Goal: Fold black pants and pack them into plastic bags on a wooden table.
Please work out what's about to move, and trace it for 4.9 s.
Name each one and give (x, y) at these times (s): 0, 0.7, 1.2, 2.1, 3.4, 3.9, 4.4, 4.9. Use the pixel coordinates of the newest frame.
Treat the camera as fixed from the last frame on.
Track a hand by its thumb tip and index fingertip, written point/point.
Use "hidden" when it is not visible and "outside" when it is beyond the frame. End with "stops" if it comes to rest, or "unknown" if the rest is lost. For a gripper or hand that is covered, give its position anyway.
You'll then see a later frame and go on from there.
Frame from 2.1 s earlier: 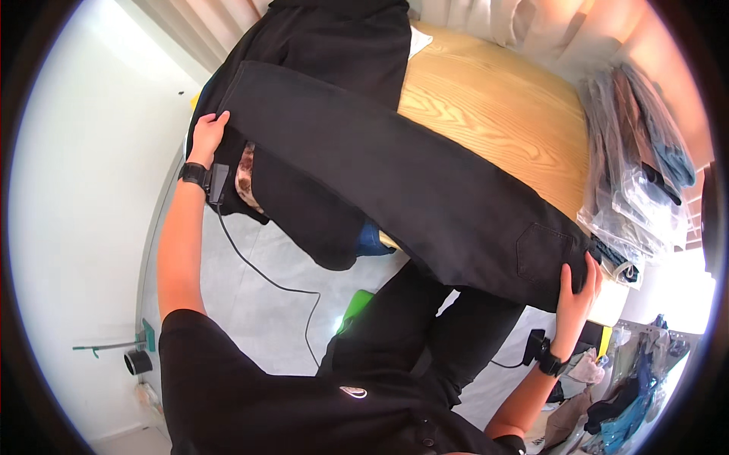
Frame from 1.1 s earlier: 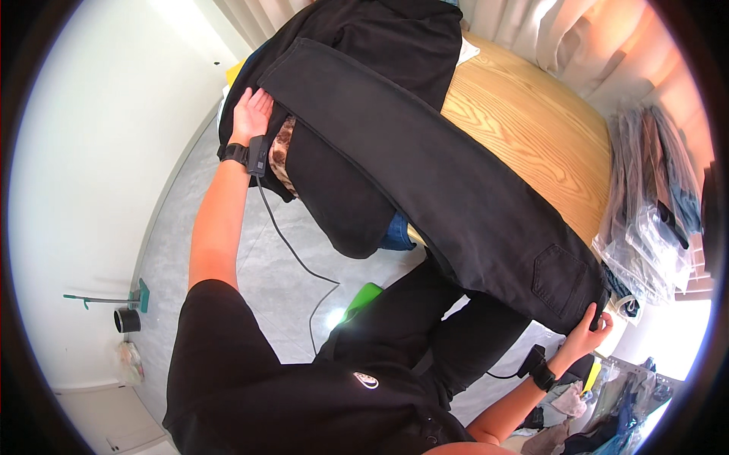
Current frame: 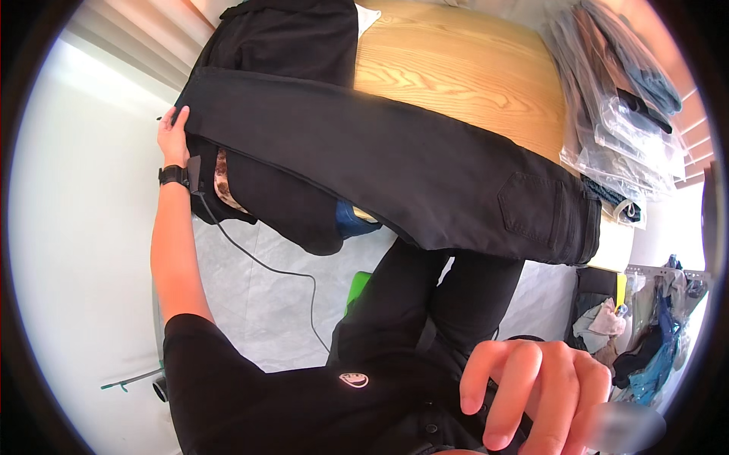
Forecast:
black jeans with back pocket: (399, 165) (444, 180) (447, 181) (443, 179) (442, 179) (446, 180) (449, 176) (446, 170)
left hand: (190, 108)/(179, 104) (328, 164)/(332, 144) (366, 166)/(370, 144) (362, 178)/(385, 146) (364, 178)/(384, 147) (307, 148)/(295, 125) (276, 133)/(287, 126) (308, 138)/(314, 126)
right hand: outside (520, 452)/(576, 445) (601, 444)/(608, 446) (597, 429)/(600, 431) (598, 433)/(605, 435) (566, 281)/(571, 271) (578, 254)/(576, 246) (548, 221)/(573, 214)

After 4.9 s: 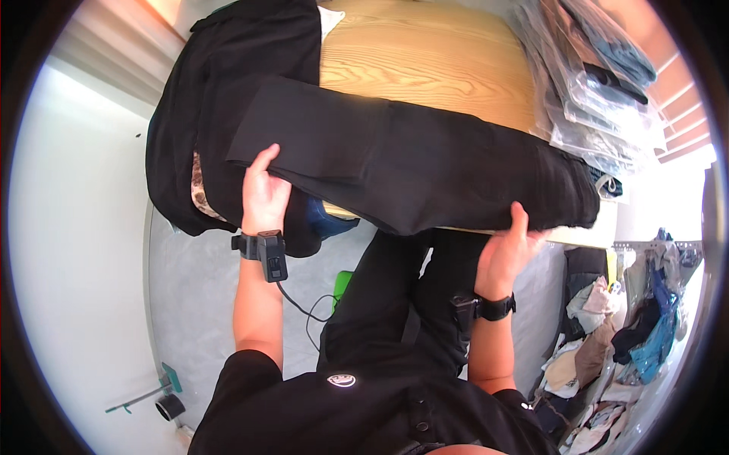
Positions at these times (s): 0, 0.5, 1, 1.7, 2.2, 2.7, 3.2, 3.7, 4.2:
black jeans with back pocket: (416, 162) (417, 152) (375, 143) (391, 153) (405, 152) (401, 153) (399, 165) (396, 162) (393, 156)
left hand: (275, 142)/(281, 130) (317, 171)/(328, 144) (318, 168)/(337, 145) (294, 129)/(298, 124) (326, 208)/(313, 210) (352, 291)/(356, 285) (382, 157)/(386, 95) (371, 155)/(368, 93) (384, 234)/(427, 196)
right hand: (523, 202)/(549, 193) (448, 183)/(451, 129) (405, 174)/(385, 128) (447, 236)/(476, 196) (485, 203)/(515, 180) (467, 175)/(474, 145) (404, 127)/(410, 90) (464, 99)/(448, 76) (465, 89)/(459, 78)

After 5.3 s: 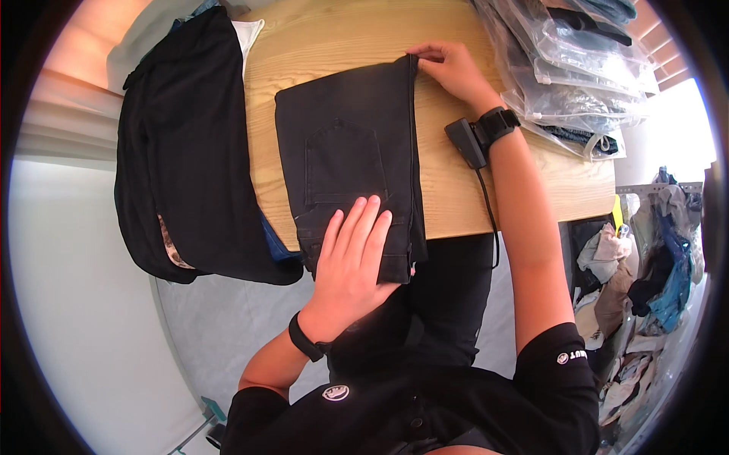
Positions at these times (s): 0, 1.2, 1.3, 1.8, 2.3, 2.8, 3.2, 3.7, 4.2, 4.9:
black jeans with back pocket: (353, 168) (358, 157) (350, 158) (352, 145) (352, 145) (352, 145) (352, 145) (352, 145) (352, 145) (350, 190)
clear plastic bag: hidden hidden hidden hidden hidden hidden hidden (678, 95) (430, 57) (377, 66)
left hand: (401, 264)/(391, 212) (377, 246)/(384, 201) (375, 252)/(376, 207) (375, 230)/(376, 194) (371, 229)/(372, 197) (365, 237)/(371, 199) (370, 233)/(376, 199) (375, 243)/(374, 200) (406, 273)/(360, 204) (292, 238)/(294, 212)
right hand: (420, 61)/(412, 53) (473, 278)/(467, 250) (532, 260)/(530, 240) unknown

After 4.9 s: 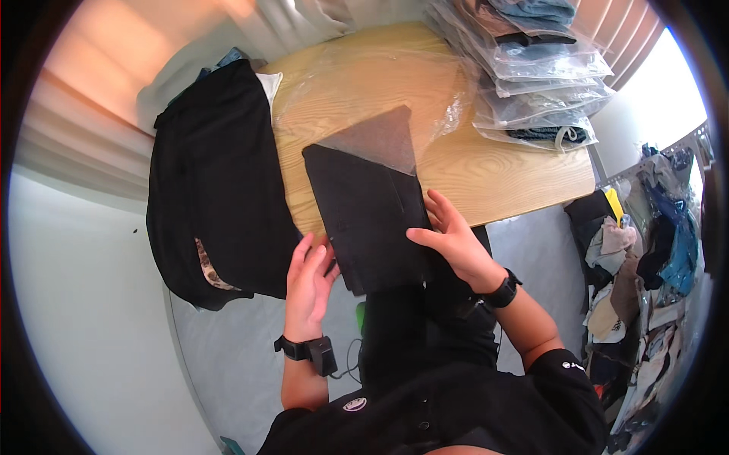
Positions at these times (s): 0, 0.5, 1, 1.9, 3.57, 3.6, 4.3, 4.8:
black jeans with back pocket: (367, 205) (358, 273) (450, 227) (480, 227) (441, 225) (441, 223) (413, 133) (415, 154)
clear plastic bag: (382, 102) (382, 102) (382, 102) (380, 103) (391, 145) (392, 145) (431, 162) (425, 162)
left hand: (322, 247)/(320, 229) (392, 344)/(378, 308) (434, 314)/(454, 291) (398, 156)/(399, 143) (389, 209)/(386, 201) (395, 213)/(394, 204) (463, 282)/(471, 277) (390, 252)/(365, 235)
right hand: (415, 229)/(428, 194) (405, 331)/(395, 301) (458, 310)/(466, 248) (489, 293)/(489, 247) (469, 285)/(463, 238) (467, 283)/(463, 235) (421, 171)/(437, 129) (465, 265)/(462, 252)

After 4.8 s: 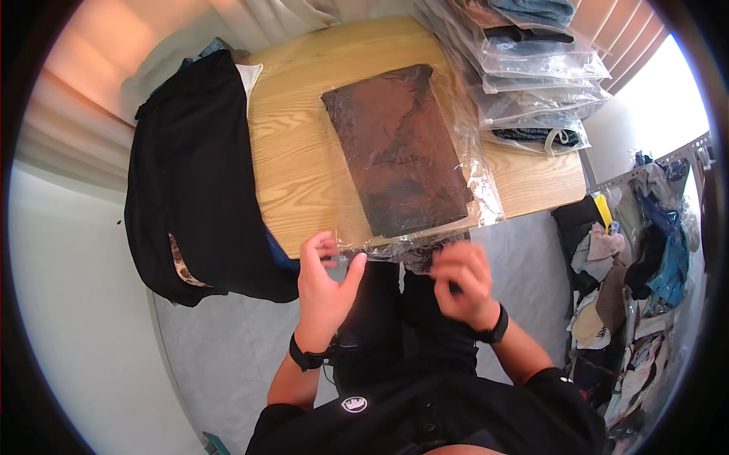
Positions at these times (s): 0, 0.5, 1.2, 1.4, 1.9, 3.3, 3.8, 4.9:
black jeans with back pocket: (395, 150) (402, 162) (482, 124) outside outside stops
clear plastic bag: (404, 159) (413, 164) (496, 136) outside outside outside stops
black wide-leg trousers: (194, 182) (194, 182) (194, 182) (194, 182) (194, 182) (199, 193) (205, 200) (218, 160)
dark blue jeans: (282, 256) (282, 256) (282, 256) (282, 256) (282, 256) (282, 256) (288, 298) (166, 164)
left hand: (363, 255)/(337, 236) (391, 278)/(388, 282) (409, 254)/(399, 251) (394, 225)/(384, 229) (394, 230)/(384, 233) (218, 222)/(199, 208) (215, 221)/(201, 203) (290, 118)/(309, 107)
right hand: (444, 273)/(441, 259) (469, 263)/(446, 237) (584, 154)/(569, 162) unknown

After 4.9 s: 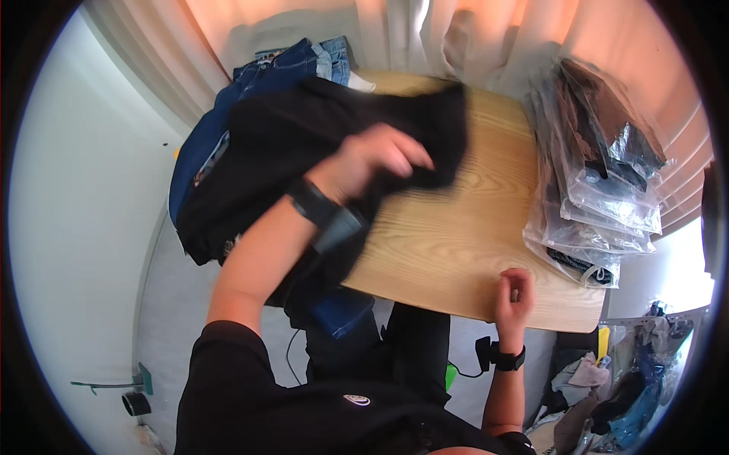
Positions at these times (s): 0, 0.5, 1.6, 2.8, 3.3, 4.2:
black wide-leg trousers: (313, 165) (313, 246) (340, 237) (364, 251) (364, 247) (362, 239)
dark blue jeans: (222, 119) (222, 119) (222, 119) (257, 123) (258, 122) (269, 112)
left hand: (398, 167)/(417, 164) (233, 248)/(236, 254) (213, 221)/(207, 206) (271, 144)/(229, 143) (254, 142)/(248, 148) (270, 112)/(279, 118)
right hand: (505, 279)/(508, 276) (456, 276)/(467, 237) (503, 273)/(510, 234) (535, 299)/(540, 276) (535, 300)/(541, 278) (533, 290)/(537, 270)

